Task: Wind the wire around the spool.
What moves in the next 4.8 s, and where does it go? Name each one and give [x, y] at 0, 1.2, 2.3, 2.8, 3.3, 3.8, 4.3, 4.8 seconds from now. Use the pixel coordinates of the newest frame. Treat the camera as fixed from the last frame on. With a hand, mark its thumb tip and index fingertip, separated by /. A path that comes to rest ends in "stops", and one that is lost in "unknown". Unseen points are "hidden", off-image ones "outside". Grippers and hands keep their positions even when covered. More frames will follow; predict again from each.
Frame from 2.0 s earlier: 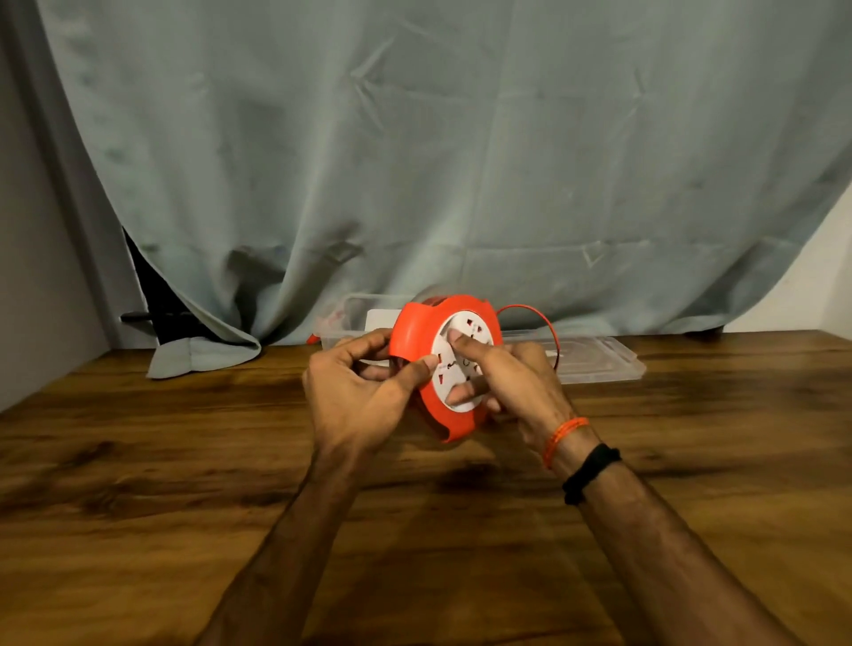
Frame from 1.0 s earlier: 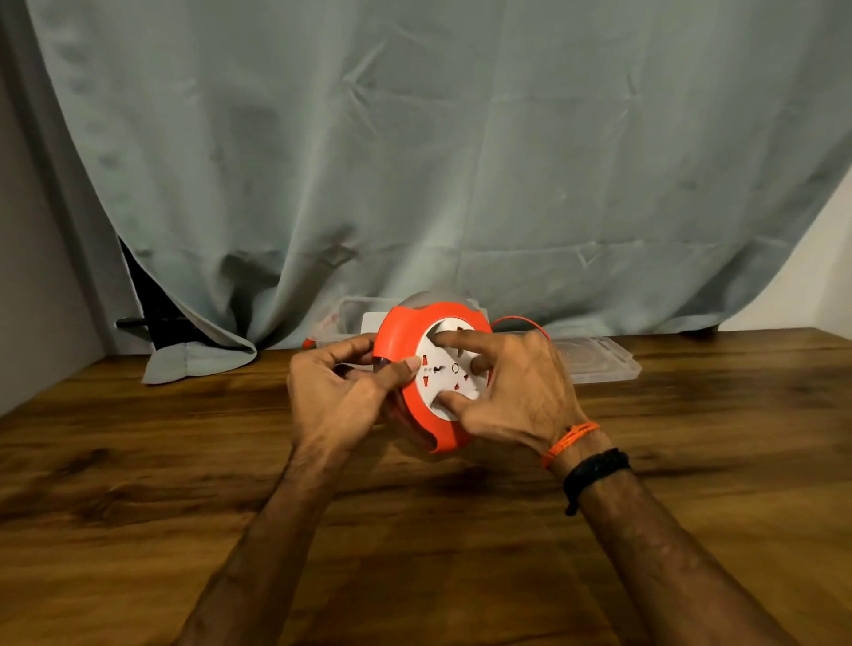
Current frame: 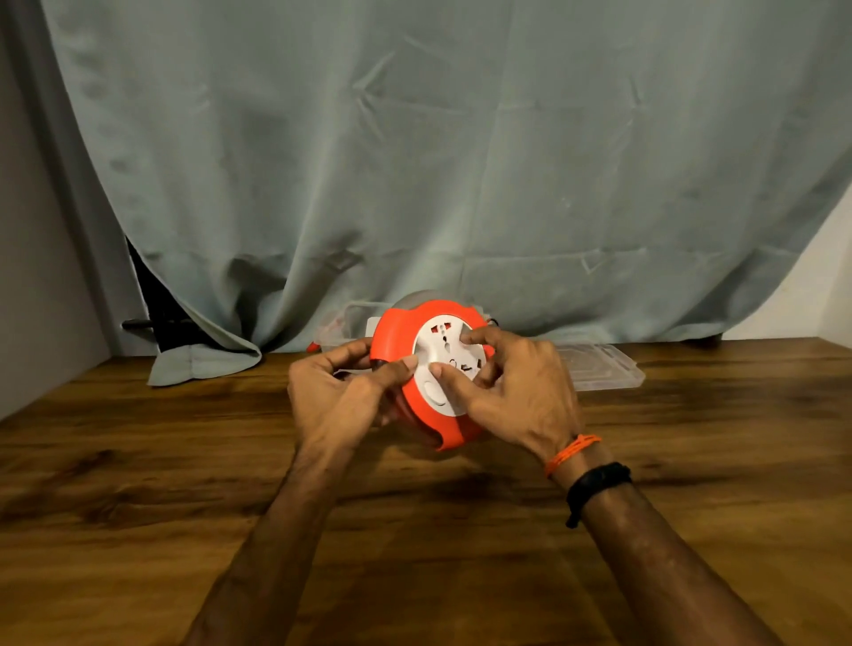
orange and white extension cord spool: [435, 370] [436, 376] [439, 381] [429, 371] [426, 383] [429, 392] [424, 393] [420, 401]
left hand: [417, 358]/[395, 341] [416, 364]/[398, 344] [417, 371]/[393, 340] [393, 365]/[380, 346] [379, 374]/[378, 359] [379, 381]/[381, 361] [374, 384]/[377, 362] [372, 387]/[373, 364]
right hand: [434, 360]/[459, 334] [446, 404]/[429, 339] [431, 403]/[430, 331] [491, 341]/[500, 324] [498, 338]/[487, 357] [495, 343]/[493, 341] [514, 332]/[501, 345] [505, 355]/[510, 342]

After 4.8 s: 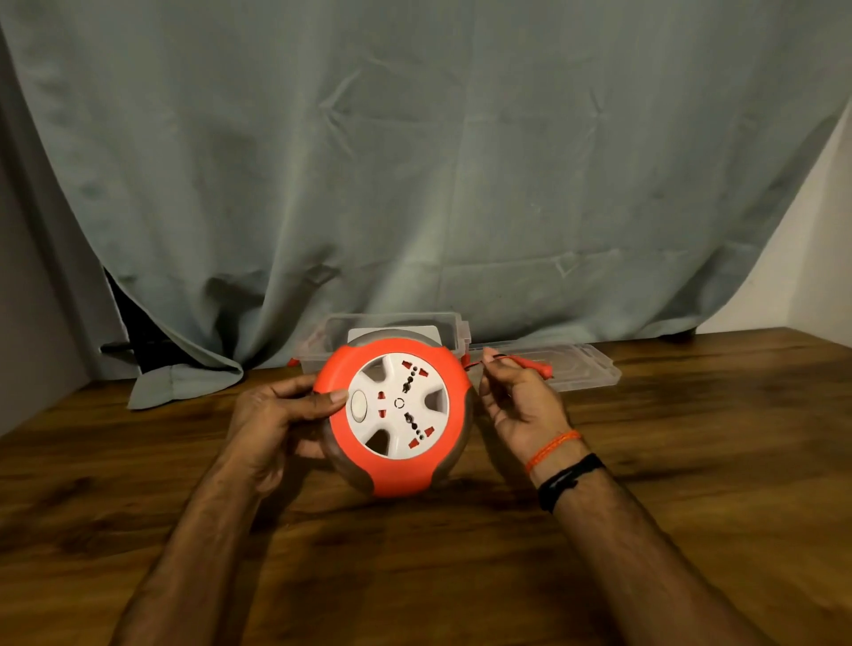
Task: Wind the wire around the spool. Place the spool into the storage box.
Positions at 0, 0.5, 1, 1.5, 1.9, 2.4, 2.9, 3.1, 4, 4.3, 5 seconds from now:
orange and white extension cord spool: [395, 412] [391, 405] [390, 403] [410, 399] [420, 388] [413, 383] [412, 388] [412, 392] [408, 398] [372, 417] [207, 515]
left hand: [345, 401]/[347, 378] [347, 395]/[343, 374] [362, 391]/[350, 374] [387, 387]/[371, 364] [397, 381]/[374, 354] [386, 383]/[364, 358] [380, 382]/[369, 364] [380, 385]/[369, 369] [361, 389]/[355, 382] [323, 414]/[316, 406] [125, 537]/[107, 537]
right hand: [479, 361]/[482, 348] [464, 364]/[462, 380] [403, 421]/[393, 358] [408, 418]/[402, 351] [399, 377]/[436, 341] [393, 388]/[421, 335] [415, 368]/[429, 340] [431, 364]/[439, 346] [460, 357]/[462, 347] [420, 366]/[425, 353] [257, 482]/[263, 458]

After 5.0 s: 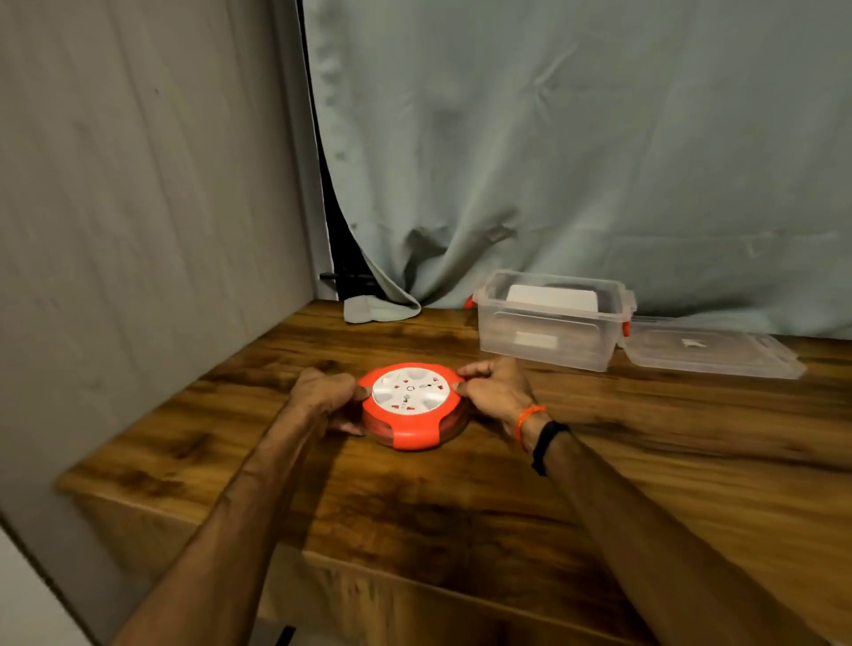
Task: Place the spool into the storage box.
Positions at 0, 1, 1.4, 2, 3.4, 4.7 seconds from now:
clear plastic storage box: [550, 324] [550, 324] [550, 324] [556, 292] [665, 416] [649, 417]
left hand: [374, 399]/[358, 397] [474, 321]/[464, 332] [503, 284]/[478, 285] [505, 280]/[497, 287] [592, 369]/[546, 360] [383, 404]/[371, 401]
right hand: [453, 386]/[454, 371] [573, 344]/[581, 332] [630, 306]/[645, 300] [602, 301]/[597, 299] [758, 389]/[750, 375] [421, 371]/[443, 374]

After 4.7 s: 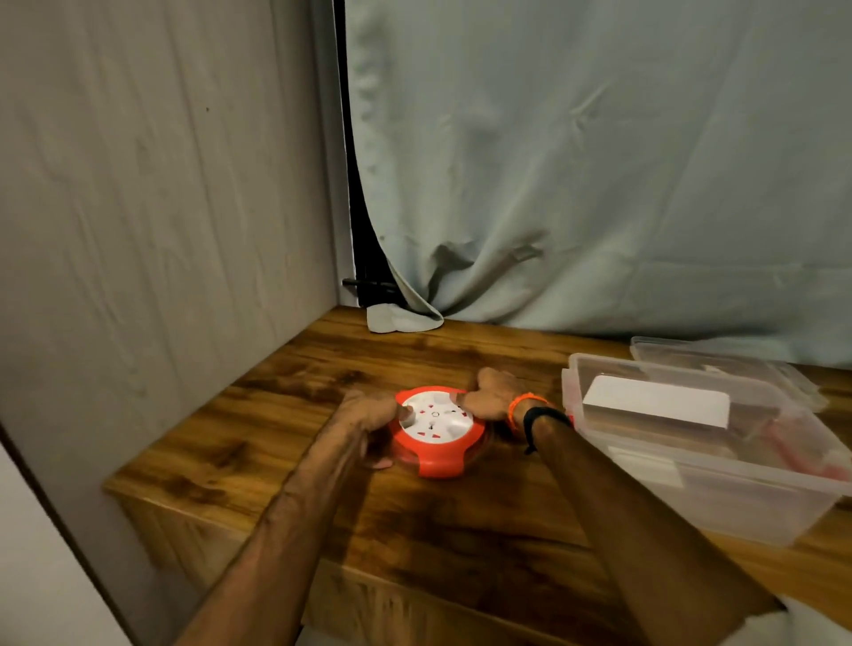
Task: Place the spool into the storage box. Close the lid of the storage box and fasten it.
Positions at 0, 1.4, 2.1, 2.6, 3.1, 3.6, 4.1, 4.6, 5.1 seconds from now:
orange and white extension cord spool: [437, 426] [673, 373] [637, 434] stops
clear plastic box lid: [726, 368] [726, 368] [726, 368] [726, 368] [726, 368] [726, 368] [722, 371] [732, 325] [687, 315]
left hand: [415, 422]/[402, 418] [607, 340]/[574, 356] [580, 370]/[572, 372] [587, 369]/[565, 366] [670, 309]/[625, 304] [689, 331]/[671, 331] [680, 344]/[662, 348] [676, 297]/[650, 296] [581, 314]/[566, 298]
right hand: [451, 390]/[470, 392] [695, 325]/[702, 344] [657, 396]/[662, 412] [671, 378]/[695, 397] [781, 337]/[808, 337] [819, 357]/[831, 361] [805, 371]/[807, 375] [823, 319]/[833, 317] [817, 336]/[810, 337]

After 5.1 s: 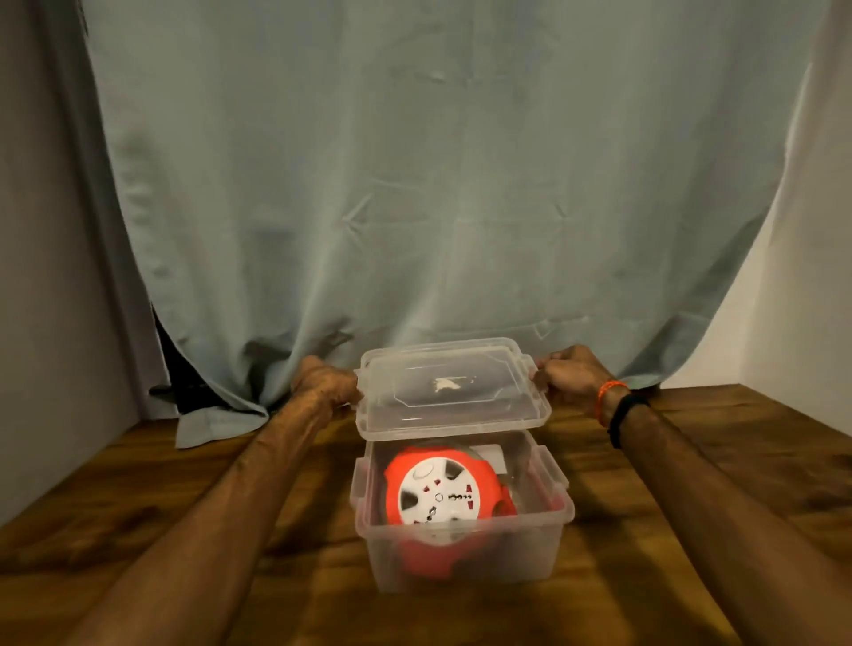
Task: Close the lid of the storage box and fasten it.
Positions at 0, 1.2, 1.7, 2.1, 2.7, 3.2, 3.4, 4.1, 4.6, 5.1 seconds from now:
clear plastic box lid: [450, 388] [457, 445] [461, 464] [462, 470] stops
left hand: [365, 402]/[352, 389] [373, 447]/[361, 434] [375, 467]/[363, 461] [374, 475]/[368, 463] [368, 451]/[380, 461] [382, 459]/[376, 468] [386, 460]/[375, 475] [382, 458]/[358, 459] [375, 446]/[356, 447] [394, 436]/[368, 435]
right hand: [539, 388]/[538, 389] [540, 419]/[545, 426] [539, 442]/[548, 449] [539, 451]/[551, 454] [526, 442]/[517, 445] [518, 457]/[523, 462] [517, 460]/[528, 463] [522, 449]/[540, 453] [530, 443]/[544, 457] [511, 435]/[530, 423]

